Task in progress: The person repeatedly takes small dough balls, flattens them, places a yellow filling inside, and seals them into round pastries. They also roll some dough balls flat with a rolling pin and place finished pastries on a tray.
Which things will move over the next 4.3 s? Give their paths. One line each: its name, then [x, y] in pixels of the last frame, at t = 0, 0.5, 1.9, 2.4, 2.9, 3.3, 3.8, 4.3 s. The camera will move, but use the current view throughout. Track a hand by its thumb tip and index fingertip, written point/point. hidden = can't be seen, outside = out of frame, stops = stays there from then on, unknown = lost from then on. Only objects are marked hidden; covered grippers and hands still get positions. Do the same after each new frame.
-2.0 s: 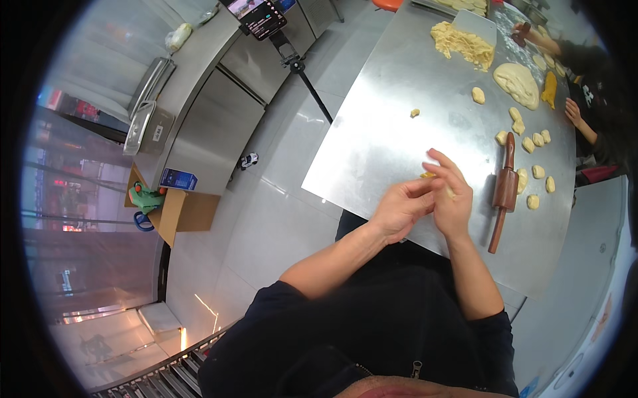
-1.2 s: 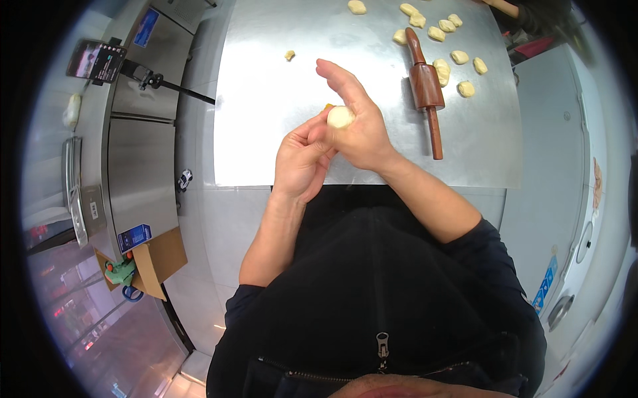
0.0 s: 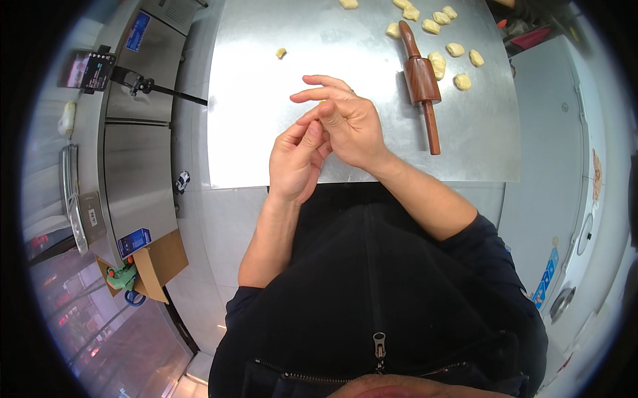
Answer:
pale dough ball: [325, 130] hidden [350, 121] [370, 6] [366, 15] stops
pale dough ball: [349, 3] [349, 3] [349, 3] [349, 3] [304, 55] [268, 134] [266, 149] [265, 149]
left hand: [318, 126]/[327, 108] [317, 125]/[329, 108] [276, 126]/[284, 116] [286, 128]/[293, 118] [292, 116]/[297, 105] [267, 136]/[262, 125] [268, 156]/[262, 144] [266, 160]/[259, 148]
right hand: [307, 123]/[292, 114] [303, 120]/[297, 114] [358, 136]/[347, 112] [358, 1]/[367, 2] [306, 54]/[303, 43] [341, 123]/[332, 118] outside outside

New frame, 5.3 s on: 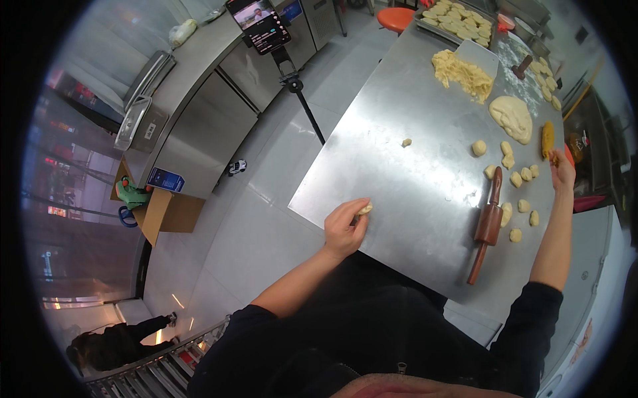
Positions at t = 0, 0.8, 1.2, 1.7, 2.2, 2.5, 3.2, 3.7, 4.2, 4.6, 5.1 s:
pale dough ball: [365, 209] [368, 215] [379, 211] [400, 211] [406, 213] [406, 214] [407, 216] [408, 215] [408, 222] [412, 221] [413, 230]
left hand: [365, 211]/[368, 200] [369, 212]/[374, 203] [379, 207]/[382, 201] [391, 203]/[402, 203] [409, 216]/[408, 198] [407, 214]/[410, 202] [401, 211]/[410, 205] [399, 211]/[409, 202] [405, 217]/[411, 207] [405, 221]/[412, 204] [408, 217]/[418, 218]
right hand: [556, 148]/[552, 145] [414, 234]/[412, 219] [409, 234]/[416, 211] [416, 226]/[418, 209] [413, 225]/[418, 213] [412, 228]/[417, 218] [414, 225]/[416, 217] [439, 216]/[440, 206] [411, 220]/[414, 213] [413, 226]/[414, 213] [394, 239]/[403, 198]

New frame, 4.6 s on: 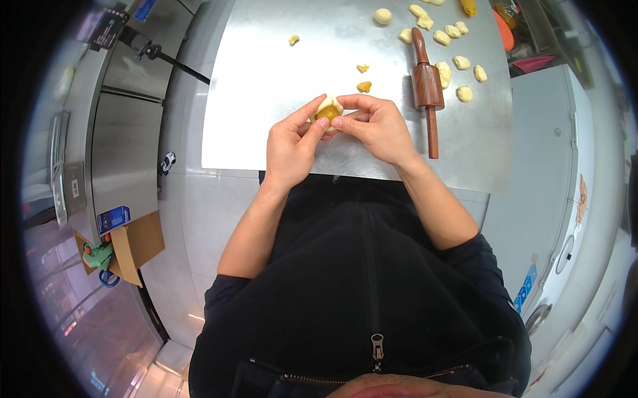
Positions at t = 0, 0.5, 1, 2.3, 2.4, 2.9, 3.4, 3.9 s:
pale dough ball: [328, 113] [335, 124] [338, 120] [336, 112] [343, 111] [342, 111] [340, 117] [344, 119]
left hand: [324, 118]/[325, 98] [323, 112]/[338, 109] [311, 111]/[330, 100] [326, 117]/[333, 101] stops
right hand: [334, 120]/[332, 106] [322, 144]/[311, 95] [318, 120]/[313, 90] [322, 110]/[309, 97] [325, 107]/[311, 94] [344, 96]/[315, 93] [333, 106]/[313, 96] [327, 109]/[311, 98]

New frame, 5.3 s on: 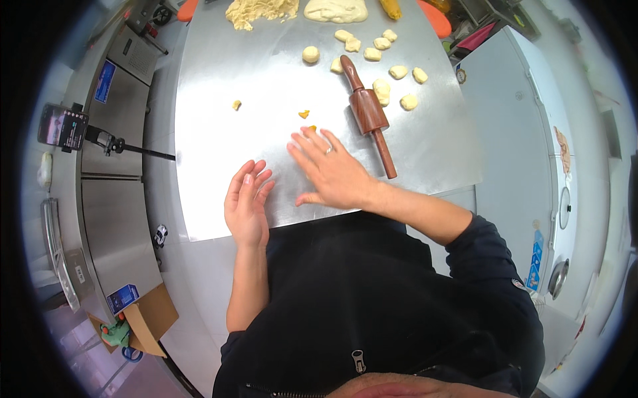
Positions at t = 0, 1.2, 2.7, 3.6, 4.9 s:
pale dough ball: [337, 66] [282, 166] [248, 173] [284, 173] [283, 162]
yellow filling log: [391, 8] [391, 8] [390, 4] [385, 24] [385, 24]
yellow filling lump: hidden hidden [403, 23] [329, 114] [287, 157]
left hand: [247, 175]/[252, 162] [277, 164]/[288, 153] [250, 185]/[242, 171] [283, 171]/[286, 160] [278, 162]/[280, 147]
right hand: [302, 191]/[295, 149] [293, 140]/[291, 132] [400, 11]/[402, 11] [323, 121]/[313, 110] [294, 165]/[285, 135]

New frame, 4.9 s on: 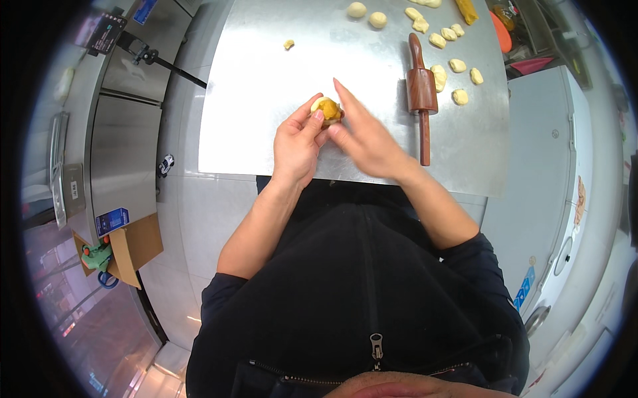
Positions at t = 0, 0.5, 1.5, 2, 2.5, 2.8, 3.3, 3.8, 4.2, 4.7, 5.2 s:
pale dough ball: [325, 111] [329, 115] [335, 114] [335, 115] [353, 115] [346, 115] [341, 112] [336, 117] [346, 113] [341, 112] [337, 120]
left hand: [319, 111]/[323, 97] [325, 111]/[331, 99] [328, 105]/[342, 95] [311, 103]/[333, 97] [331, 123]/[339, 107] [323, 115]/[340, 111] [326, 116]/[339, 100] stops
right hand: [337, 118]/[335, 86] [334, 107]/[330, 105] [319, 124]/[316, 81] [322, 115]/[319, 84] [326, 111]/[318, 81] [328, 105]/[316, 82] [332, 103]/[312, 91] [329, 106]/[311, 91] [340, 93]/[316, 100] [340, 101]/[320, 93] [333, 109]/[313, 97]

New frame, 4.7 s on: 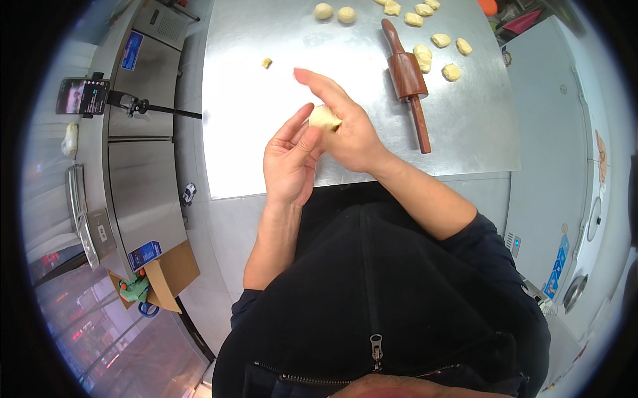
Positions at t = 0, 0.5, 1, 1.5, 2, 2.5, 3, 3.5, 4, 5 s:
pale dough ball: [324, 119] [321, 129] [323, 129] [325, 127] [328, 125] [340, 128] [351, 35] stops
pale dough piece: [392, 8] [392, 8] [392, 8] [392, 8] [392, 8] [392, 8] [392, 8] [353, 24] [316, 121] [320, 137]
left hand: [312, 129]/[316, 106] [312, 127]/[318, 107] [313, 129]/[320, 110] [304, 125]/[319, 109] [261, 134]/[270, 121] [266, 140]/[273, 127] [289, 135]/[295, 125] [317, 108]/[326, 100] [321, 114]/[319, 103] [326, 130]/[325, 115]
right hand: [311, 113]/[297, 107] [305, 123]/[290, 113] [308, 119]/[295, 110] [309, 123]/[298, 113] [298, 117]/[301, 63] [340, 147]/[326, 124] [391, 3]/outside [358, 33]/[362, 30] outside [457, 2]/[463, 3]

